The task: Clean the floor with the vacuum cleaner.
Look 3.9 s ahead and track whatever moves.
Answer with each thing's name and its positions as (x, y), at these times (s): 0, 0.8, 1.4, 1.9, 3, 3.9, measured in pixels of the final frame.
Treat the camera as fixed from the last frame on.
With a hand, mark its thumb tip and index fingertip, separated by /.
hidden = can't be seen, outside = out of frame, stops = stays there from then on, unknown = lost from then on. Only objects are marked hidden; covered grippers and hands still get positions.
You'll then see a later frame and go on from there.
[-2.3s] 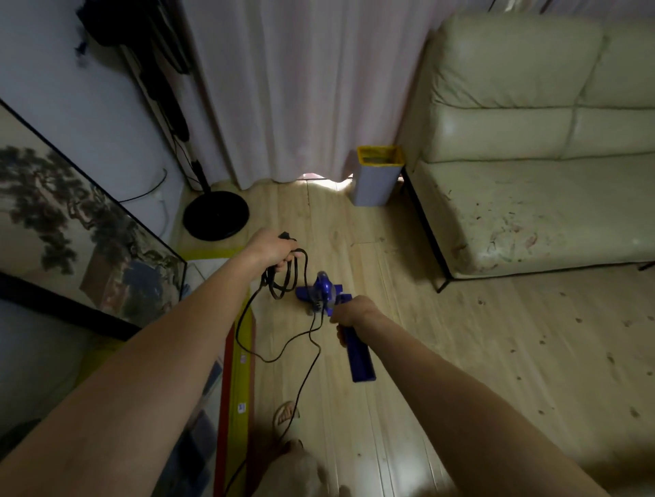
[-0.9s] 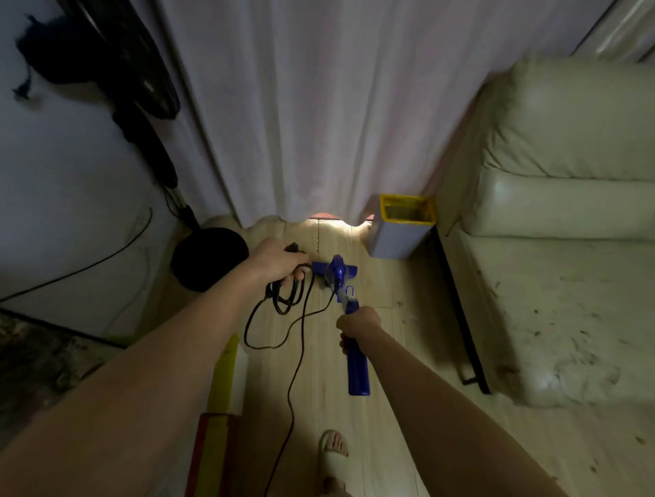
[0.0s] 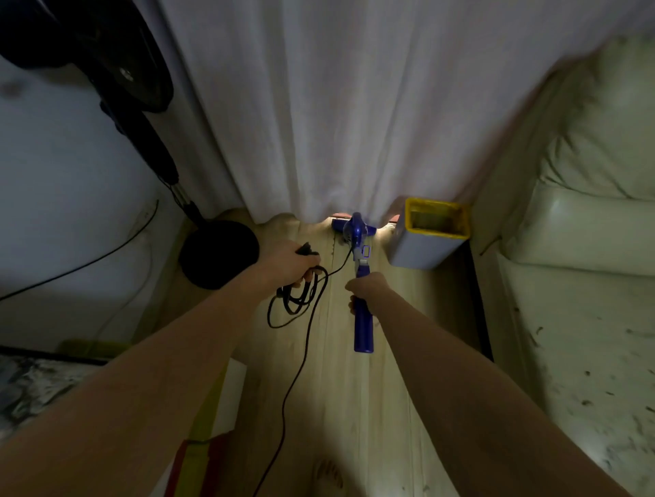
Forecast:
blue stick vacuum cleaner: (359, 251) (348, 382) outside outside outside (427, 368)
coiled black power cord: (300, 289) (259, 378) outside outside outside (356, 393)
left hand: (318, 255)/(318, 268) (289, 338)/(291, 350) outside outside outside (386, 354)/(379, 364)
right hand: (347, 292)/(356, 286) (364, 438)/(370, 419) outside outside outside (429, 421)/(440, 420)

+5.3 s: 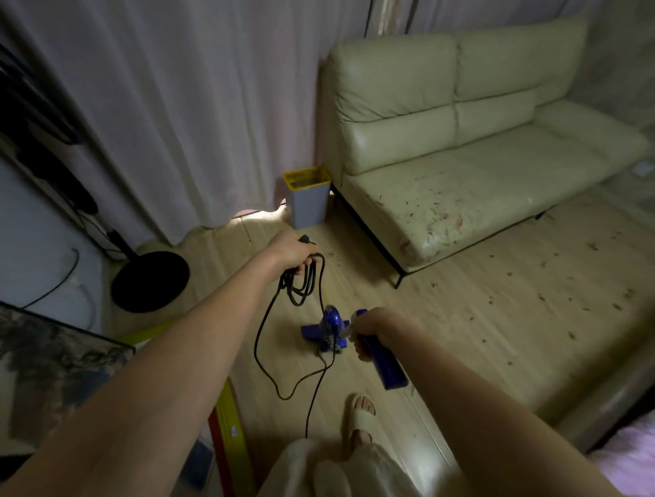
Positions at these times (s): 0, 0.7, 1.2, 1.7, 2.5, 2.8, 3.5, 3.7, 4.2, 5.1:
blue stick vacuum cleaner: (340, 330) (348, 308) (355, 253) (337, 218) (356, 262) (354, 297) (344, 271) (339, 251) (350, 234) (343, 207)
coiled black power cord: (299, 279) (303, 284) (321, 245) (309, 242) (315, 247) (315, 264) (296, 264) (294, 250) (314, 231) (304, 217)
left hand: (316, 246)/(318, 257) (316, 254)/(319, 265) (328, 218)/(332, 229) (312, 217)/(314, 228) (324, 219)/(326, 230) (328, 234)/(328, 242) (307, 235)/(309, 245) (303, 225)/(305, 232) (323, 205)/(325, 214) (312, 194)/(314, 202)
right hand: (360, 343)/(361, 343) (365, 325)/(369, 324) (378, 274)/(380, 273) (354, 242)/(357, 239) (382, 279)/(384, 279) (366, 311)/(371, 309) (349, 304)/(354, 302) (341, 279)/(346, 278) (353, 260)/(355, 260) (352, 232)/(356, 228)

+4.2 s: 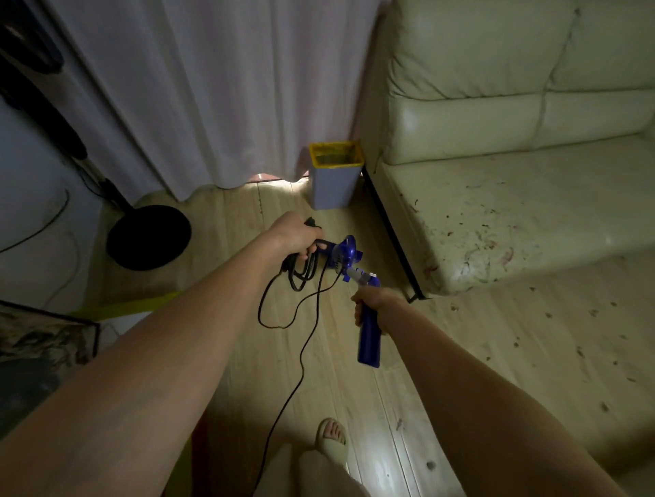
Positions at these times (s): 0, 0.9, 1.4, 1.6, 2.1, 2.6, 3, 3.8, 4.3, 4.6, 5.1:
blue stick vacuum cleaner: (354, 266) (356, 224) (363, 220) (371, 212) (373, 218) (366, 300) (343, 431) (361, 359) (370, 379) (362, 388) (375, 293)
coiled black power cord: (301, 264) (298, 234) (314, 226) (328, 214) (319, 239) (295, 283) (253, 362) (300, 351) (307, 343) (302, 349) (309, 311)
left hand: (321, 230)/(321, 243) (314, 204)/(315, 215) (330, 199)/(330, 212) (342, 185)/(343, 197) (334, 218)/(333, 224) (312, 249)/(313, 262) (285, 321)/(285, 339) (330, 313)/(331, 325) (334, 309)/(335, 316) (332, 313)/(333, 327) (328, 283)/(329, 295)
right hand: (349, 304)/(353, 302) (359, 261)/(366, 256) (382, 251)/(385, 250) (395, 235)/(400, 236) (387, 261)/(393, 257) (392, 343)/(390, 341) (378, 487)/(375, 487) (357, 411)/(364, 403) (383, 418)/(384, 412) (369, 425)/(378, 414) (368, 341)/(376, 336)

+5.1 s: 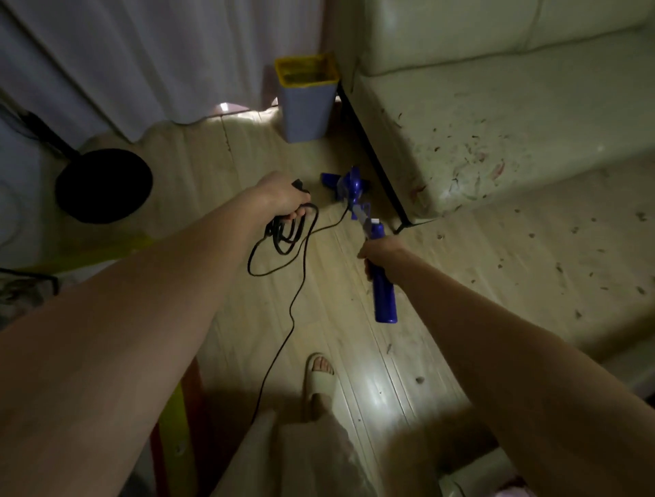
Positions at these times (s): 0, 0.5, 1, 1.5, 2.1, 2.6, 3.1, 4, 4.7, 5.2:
blue stick vacuum cleaner: (360, 208) (363, 159) (346, 153) (357, 180) (323, 296) (332, 233) (350, 220) (368, 263) (337, 334) outside
coiled black power cord: (289, 229) (317, 186) (311, 179) (306, 203) (254, 285) (243, 266) (274, 270) (283, 289) (258, 330) (295, 482)
left hand: (307, 196)/(309, 209) (332, 156)/(333, 167) (326, 154)/(328, 164) (323, 174)/(325, 186) (282, 241)/(286, 259) (261, 229)/(264, 241) (288, 239)/(291, 252) (307, 249)/(310, 264) (285, 290)/(290, 302) (332, 429)/(338, 441)
right hand: (356, 259)/(365, 255) (354, 189)/(363, 189) (323, 189)/(336, 187) (365, 217)/(370, 211) (308, 338)/(320, 325) (327, 278)/(334, 270) (349, 265)/(357, 259) (359, 320)/(367, 312) (332, 388)/(332, 383) outside

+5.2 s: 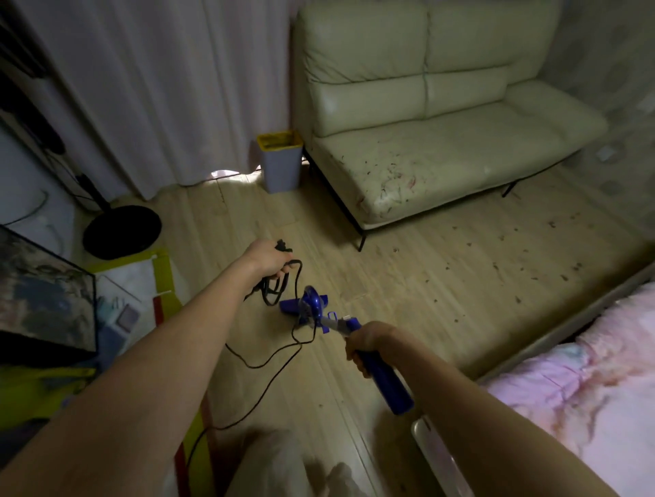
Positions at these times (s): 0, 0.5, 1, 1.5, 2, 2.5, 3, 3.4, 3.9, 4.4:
blue stick vacuum cleaner: (327, 320) (383, 411) (360, 337) (330, 289) (361, 345) (374, 394) (341, 318) (345, 312) (374, 388) (354, 318)
coiled black power cord: (273, 284) (321, 372) (299, 342) (266, 306) (301, 332) (327, 355) (281, 327) (281, 302) (315, 333) (293, 310)
left hand: (291, 251)/(295, 261) (336, 329)/(343, 341) (314, 305)/(317, 314) (279, 274)/(283, 284) (315, 295)/(319, 307) (340, 315)/(347, 324) (297, 292)/(303, 302) (299, 271)/(303, 280) (333, 299)/(336, 307) (313, 279)/(316, 287)
right hand: (352, 356)/(352, 355) (391, 438)/(392, 420) (380, 377)/(386, 373) (357, 324)/(358, 323) (384, 373)/(387, 374) (380, 423)/(385, 411) (355, 357)/(359, 356) (378, 344)/(377, 346) (383, 405)/(387, 390) (336, 340)/(345, 330)

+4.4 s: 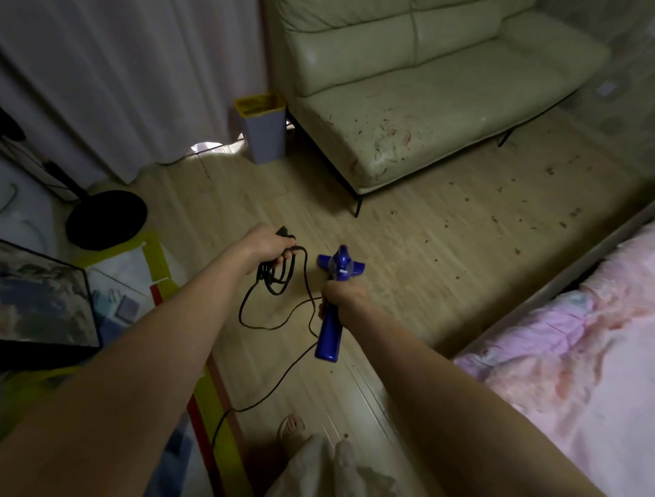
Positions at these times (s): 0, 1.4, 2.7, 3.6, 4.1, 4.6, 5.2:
blue stick vacuum cleaner: (339, 275) (362, 209) (352, 312) (373, 283) (375, 297) (375, 270) (368, 179)
coiled black power cord: (276, 271) (304, 188) (337, 242) (338, 243) (341, 238) (328, 225) (316, 134)
left hand: (293, 238)/(298, 247) (319, 165)/(319, 177) (374, 222)/(371, 236) (371, 226)/(369, 238) (368, 215)/(367, 227) (352, 201)/(350, 210) (332, 120)/(330, 129)
right hand: (322, 296)/(331, 288) (363, 239)/(369, 243) (394, 356)/(400, 356) (370, 327)/(378, 327) (390, 331)/(395, 331) (365, 307)/(373, 306) (352, 197)/(360, 201)

